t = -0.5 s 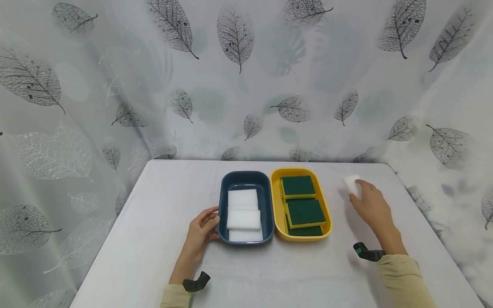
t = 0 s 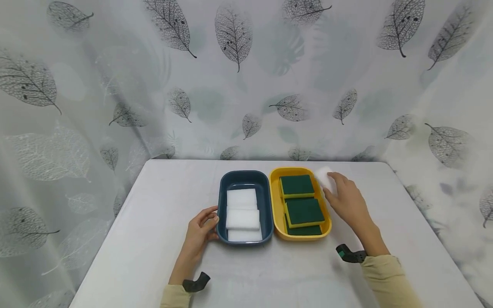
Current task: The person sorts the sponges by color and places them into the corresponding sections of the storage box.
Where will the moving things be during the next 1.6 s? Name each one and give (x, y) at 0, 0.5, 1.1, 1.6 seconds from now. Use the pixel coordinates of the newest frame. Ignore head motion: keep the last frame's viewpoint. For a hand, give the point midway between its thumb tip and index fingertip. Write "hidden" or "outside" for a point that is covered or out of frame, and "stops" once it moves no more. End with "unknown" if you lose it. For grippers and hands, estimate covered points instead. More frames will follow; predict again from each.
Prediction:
white sponge: (326, 179) (294, 178) (263, 186) (247, 192)
right hand: (329, 183) (299, 182) (268, 190) (252, 195)

